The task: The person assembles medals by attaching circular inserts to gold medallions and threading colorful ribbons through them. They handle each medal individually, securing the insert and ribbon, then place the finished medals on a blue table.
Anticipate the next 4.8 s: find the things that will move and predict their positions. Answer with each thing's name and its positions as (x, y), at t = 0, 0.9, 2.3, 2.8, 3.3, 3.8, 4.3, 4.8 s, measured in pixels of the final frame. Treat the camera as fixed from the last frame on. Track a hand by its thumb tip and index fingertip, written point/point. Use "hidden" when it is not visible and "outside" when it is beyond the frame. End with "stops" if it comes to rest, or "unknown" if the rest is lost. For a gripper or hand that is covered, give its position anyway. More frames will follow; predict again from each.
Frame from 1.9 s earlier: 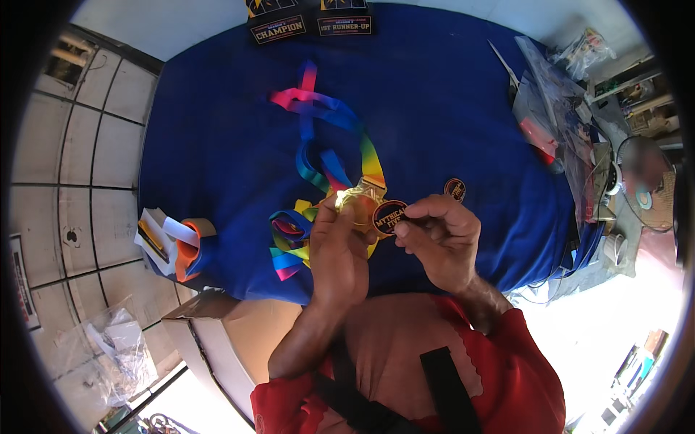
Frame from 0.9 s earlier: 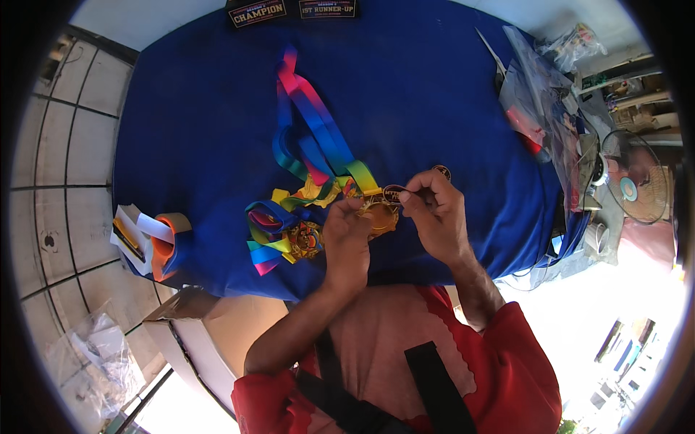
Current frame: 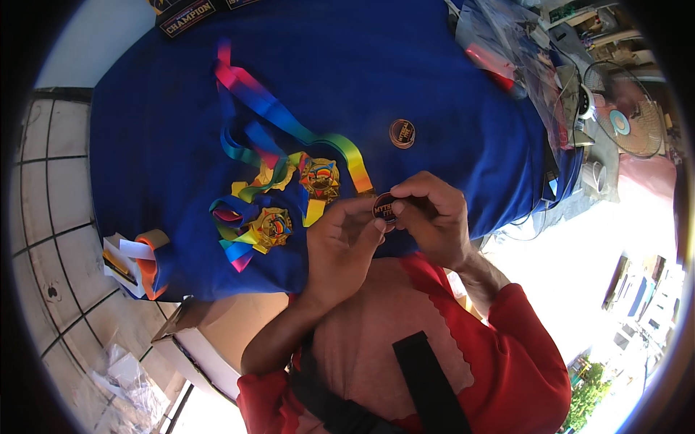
gold medal with rainbow ribbon: (383, 192) (400, 171) stops
round black Mythical Five insert: (388, 207) (398, 234) (461, 71) (457, 79) (453, 87) (449, 96) (442, 110) (437, 124)
left hand: (378, 220)/(376, 201) (388, 240)/(391, 221) (443, 100)/(434, 72) (418, 70)/(401, 59) (426, 105)/(418, 86) (430, 119)/(434, 91) (428, 132)/(430, 105) (423, 146)/(423, 120)
right hand: (397, 203)/(395, 193) (409, 236)/(420, 226) (479, 75)/(477, 49) (467, 62)/(472, 36) (460, 101)/(462, 64) (460, 112)/(464, 72) (453, 129)/(454, 84) (447, 138)/(450, 95)

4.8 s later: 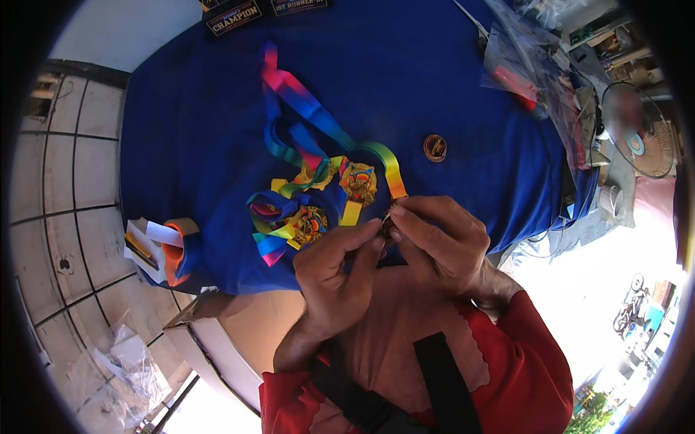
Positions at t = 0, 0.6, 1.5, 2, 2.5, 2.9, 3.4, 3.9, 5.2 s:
round black Mythical Five insert: (387, 226) (379, 238) (381, 259) (382, 267) (377, 252) (374, 249) stops
white backing paper: hidden (382, 232) (374, 276) hidden hidden hidden hidden hidden hidden
left hand: (375, 241)/(375, 223) (366, 255)/(364, 237) (353, 271)/(346, 253) (373, 273)/(370, 269) (367, 257)/(363, 260) (366, 251)/(363, 255) stops
right hand: (399, 232)/(393, 210) (392, 242)/(389, 238) (374, 269)/(383, 276) (395, 268)/(399, 254) (385, 257)/(388, 252) (384, 254)/(383, 248) stops

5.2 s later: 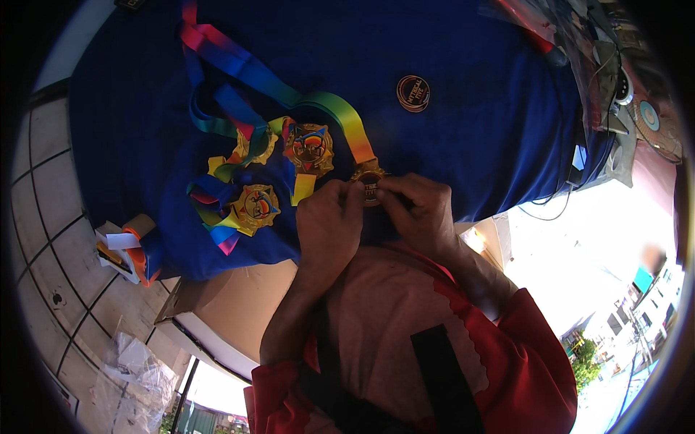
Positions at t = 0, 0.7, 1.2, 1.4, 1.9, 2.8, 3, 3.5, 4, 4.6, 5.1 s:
white backing paper: hidden hidden hidden hidden hidden hidden hidden hidden hidden (374, 176) (398, 219)
left hand: (359, 184)/(354, 195) (358, 183)/(352, 194) (360, 184)/(355, 194) (359, 183)/(352, 192) (359, 181)/(351, 192) (358, 182)/(350, 194) (359, 183)/(347, 197) (368, 195)/(362, 177) (368, 193)/(365, 178) (371, 188)/(365, 174) (373, 189)/(365, 165)
right hand: (383, 194)/(380, 184) (383, 194)/(382, 183) (383, 193)/(381, 182) (384, 192)/(381, 182) (383, 192)/(382, 182) (382, 190)/(377, 175) (384, 187)/(377, 169) (391, 185)/(372, 168) (396, 181)/(380, 171) (394, 182)/(380, 176) (410, 205)/(409, 207)

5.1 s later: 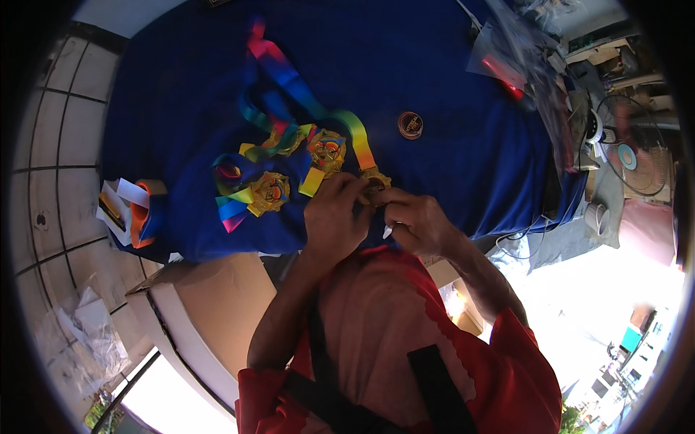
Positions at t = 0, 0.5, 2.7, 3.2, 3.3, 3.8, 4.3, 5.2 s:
gold medal with rainbow ribbon: (374, 187) (372, 185) (139, 93) hidden hidden hidden hidden hidden
round black Mythical Five insert: (374, 190) (373, 188) (192, 82) hidden hidden hidden hidden hidden
white backing paper: (388, 231) (383, 228) (296, 16) hidden hidden hidden hidden hidden
left hand: (369, 204)/(366, 180) (368, 202)/(357, 163) (166, 162)/(156, 89) unknown
right hand: (399, 220)/(398, 221) (396, 214)/(391, 213) (232, 72)/(207, 20) unknown

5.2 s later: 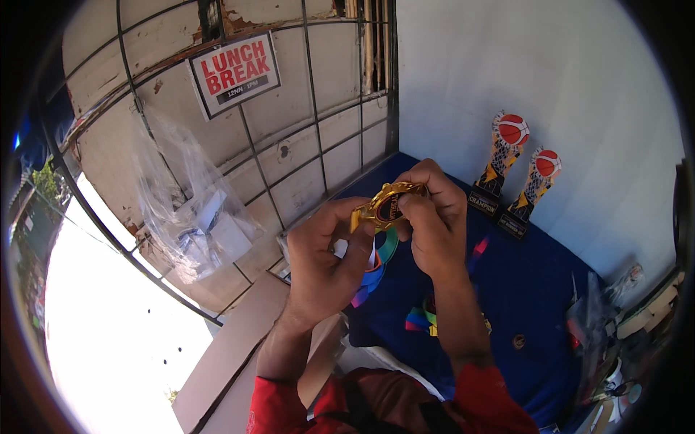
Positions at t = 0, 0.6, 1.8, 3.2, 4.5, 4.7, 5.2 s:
gold medal with rainbow ribbon: (390, 204) (370, 218) (258, 265) (562, 249) (456, 253) (459, 248) (487, 252)
round black Mythical Five insert: (392, 206) (373, 221) hidden (561, 252) hidden hidden hidden
left hand: (366, 226)/(368, 204) (350, 247)/(347, 226) (241, 272)/(253, 261) (501, 257)/(490, 249) (461, 266)/(454, 252) (445, 263)/(441, 248) (453, 266)/(434, 258)
right hand: (403, 199)/(394, 196) (385, 223)/(372, 211) (253, 282)/(245, 259) (556, 257)/(560, 242) (593, 256)/(580, 244) (635, 222)/(630, 219) (635, 129)/(632, 127)

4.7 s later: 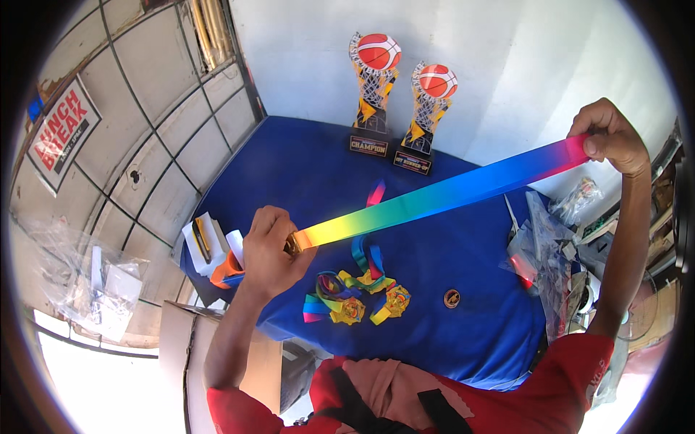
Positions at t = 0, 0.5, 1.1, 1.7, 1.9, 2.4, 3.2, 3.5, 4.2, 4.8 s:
gold medal with rainbow ribbon: (292, 244) (311, 254) (272, 272) (330, 285) (309, 275) (313, 213) (408, 234) (423, 239) (435, 263) (430, 258)
left hand: (310, 247)/(293, 235) (327, 243)/(303, 240) (311, 247)/(293, 247) (329, 183)/(309, 169) (293, 105)/(298, 91) outside outside/(313, 27) (397, 137)/(365, 95) (360, 229)/(334, 207) (329, 183)/(324, 182)
right hand: (588, 148)/(575, 141) outside unknown

